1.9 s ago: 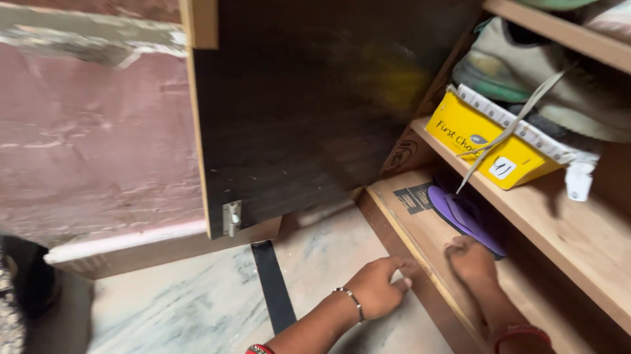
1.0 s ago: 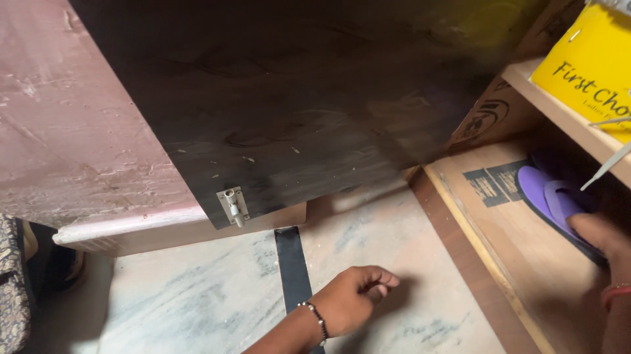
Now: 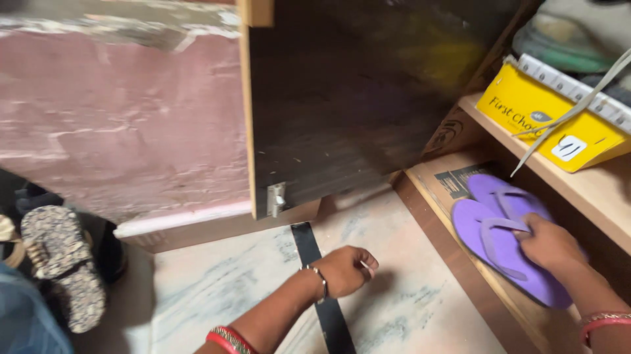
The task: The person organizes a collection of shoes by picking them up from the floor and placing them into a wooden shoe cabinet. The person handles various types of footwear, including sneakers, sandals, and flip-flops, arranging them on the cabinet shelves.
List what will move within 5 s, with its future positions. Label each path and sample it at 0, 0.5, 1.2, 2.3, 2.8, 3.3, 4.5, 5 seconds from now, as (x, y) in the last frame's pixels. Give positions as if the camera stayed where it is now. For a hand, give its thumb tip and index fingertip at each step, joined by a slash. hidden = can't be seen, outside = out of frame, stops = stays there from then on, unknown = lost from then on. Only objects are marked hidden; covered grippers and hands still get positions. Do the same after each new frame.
purple flip-flop: (505, 252) (247, 343) outside outside outside outside outside outside
purple flip-flop: (509, 202) (291, 333) (210, 322) (220, 321) (195, 305) (41, 306) (19, 303) (49, 299)
left hand: (370, 274)/(374, 270) (220, 277)/(212, 270) (156, 325)/(151, 322) (169, 324)/(172, 318) (123, 260)/(145, 238) outside outside (24, 281)/(34, 279)
right hand: (513, 233)/(519, 225) (267, 301)/(277, 298) (233, 309)/(244, 302) (244, 309)/(246, 303) (222, 290)/(219, 288) (92, 287)/(94, 285) (83, 314)/(73, 294) outside/(111, 323)

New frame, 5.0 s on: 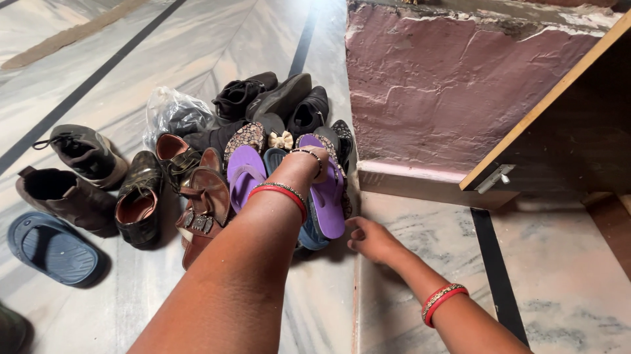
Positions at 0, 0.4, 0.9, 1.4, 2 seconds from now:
left hand: (307, 176)/(309, 177) (316, 176)/(319, 178) (322, 186)/(325, 189) stops
right hand: (350, 244)/(348, 223) (345, 242)/(346, 219) (340, 232)/(348, 216) (338, 234)/(344, 224) (338, 228)/(350, 213)

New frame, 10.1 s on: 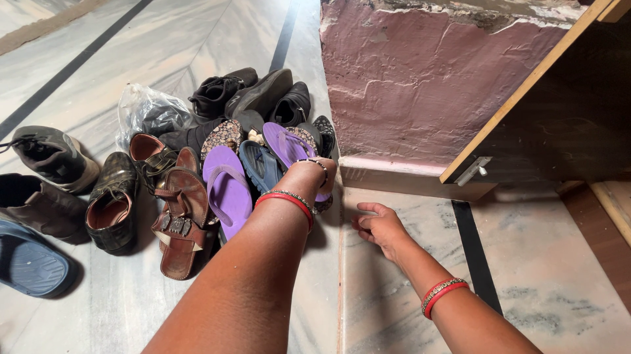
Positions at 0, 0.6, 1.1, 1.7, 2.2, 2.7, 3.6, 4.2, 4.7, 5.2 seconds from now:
mint green and yellow sneaker: hidden hidden hidden outside outside outside outside (473, 168) (338, 139) (317, 146)
right hand: (361, 222)/(358, 207) (364, 217)/(362, 203) (430, 198)/(424, 188) (623, 181)/(603, 176) outside outside outside (498, 135)/(523, 115) (350, 134)/(372, 124) (315, 209)/(317, 168)

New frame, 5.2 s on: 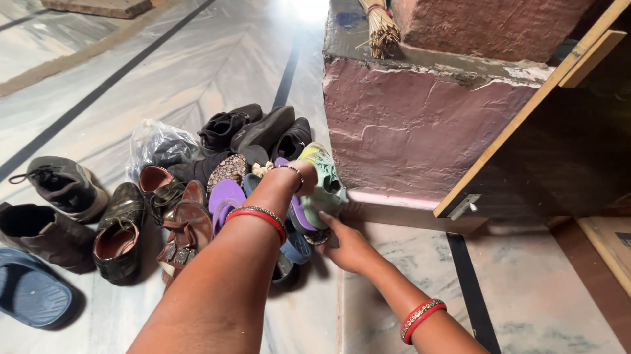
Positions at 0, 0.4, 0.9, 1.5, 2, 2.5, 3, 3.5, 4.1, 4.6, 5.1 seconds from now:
mint green and yellow sneaker: (321, 185) (323, 186) (318, 173) (320, 171) (319, 171) (314, 170) (317, 169) (313, 170) (315, 170) (312, 170) (310, 176)
left hand: (302, 187)/(304, 188) (319, 196)/(320, 196) (343, 208)/(346, 207) (309, 200)/(310, 199) (323, 215)/(310, 213) (323, 209)/(318, 207) (327, 197)/(330, 197) (321, 200)/(322, 197) (330, 201)/(329, 200) (328, 201)/(332, 198) (367, 203)/(372, 194)
right hand: (319, 248)/(322, 209) (347, 244)/(342, 221) (382, 240)/(382, 226) (392, 246)/(390, 231) (390, 252)/(388, 236) (390, 258)/(386, 243) (403, 258)/(400, 242) (410, 255)/(407, 239) (411, 255)/(408, 240) (414, 255)/(411, 240) (429, 252)/(424, 237)

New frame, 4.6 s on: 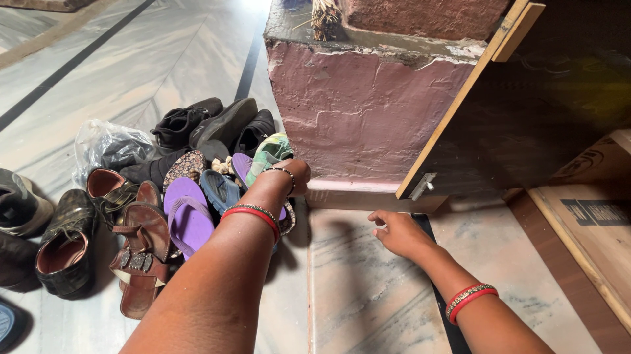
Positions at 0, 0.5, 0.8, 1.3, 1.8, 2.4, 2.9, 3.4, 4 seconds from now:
pink and white sneaker: hidden hidden hidden outside outside outside outside (575, 129) (177, 164)
pink and white sneaker: hidden hidden hidden outside outside outside outside outside (196, 168)
left hand: (290, 188)/(295, 185) (328, 186)/(332, 177) (375, 182)/(377, 170) (559, 153)/(559, 133) outside outside outside (481, 112)/(470, 118) (222, 117)/(206, 115)
right hand: (374, 231)/(372, 218) (387, 227)/(383, 213) (404, 217)/(399, 202) (586, 156)/(586, 143) outside outside outside (606, 178)/(599, 132) (219, 183)/(214, 144)

